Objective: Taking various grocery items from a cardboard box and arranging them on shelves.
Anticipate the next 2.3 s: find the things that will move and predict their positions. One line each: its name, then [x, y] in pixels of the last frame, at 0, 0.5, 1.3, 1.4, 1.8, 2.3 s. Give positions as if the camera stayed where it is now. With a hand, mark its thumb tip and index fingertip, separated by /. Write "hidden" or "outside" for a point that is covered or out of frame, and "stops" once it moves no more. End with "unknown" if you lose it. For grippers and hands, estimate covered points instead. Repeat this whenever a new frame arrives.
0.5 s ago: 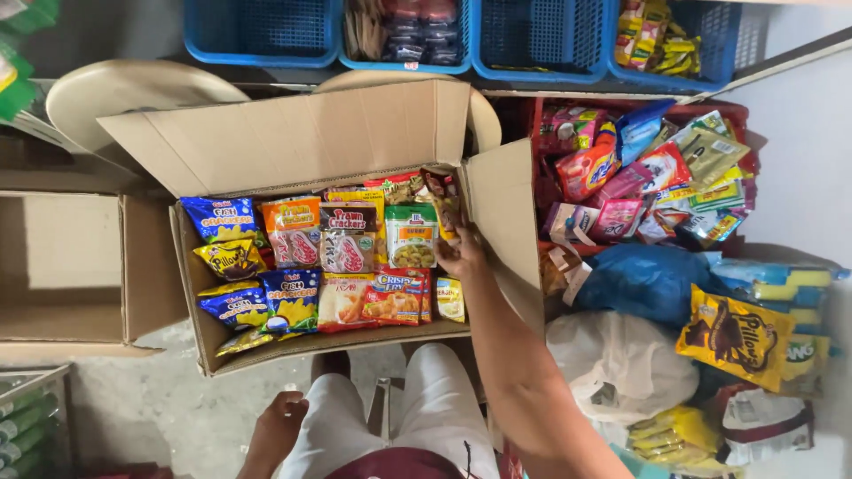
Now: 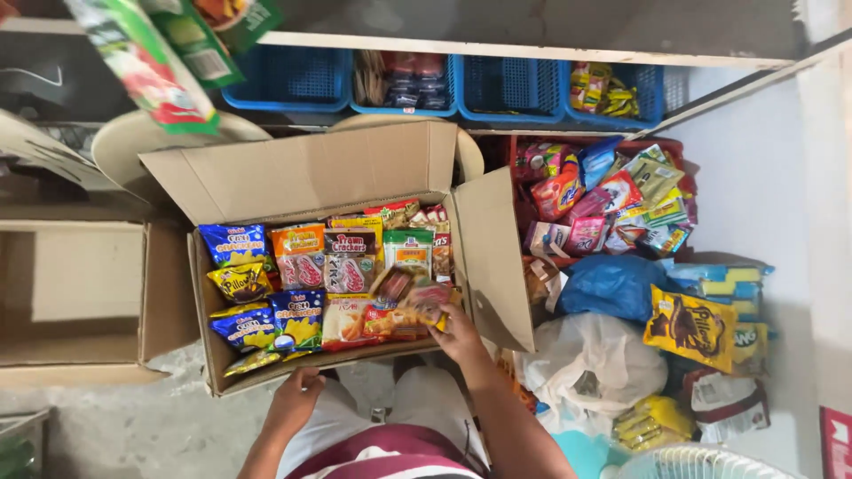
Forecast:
brown Prawn Crackers packet: [410, 294] [335, 277] [286, 287] [288, 289] [285, 294] [296, 284]
green and white seasoning packet: [407, 254] [407, 254] [383, 257] [382, 256] [378, 255] [423, 285]
left hand: [319, 381]/[314, 374] [340, 315]/[340, 303] [290, 314]/[286, 315] [292, 316]/[285, 314] [290, 320]/[286, 310] [300, 318]/[278, 306]
right hand: [439, 307]/[436, 307] [364, 320]/[358, 317] [389, 280]/[403, 268] [386, 279]/[393, 271] [378, 274]/[382, 268] [429, 301]/[429, 288]

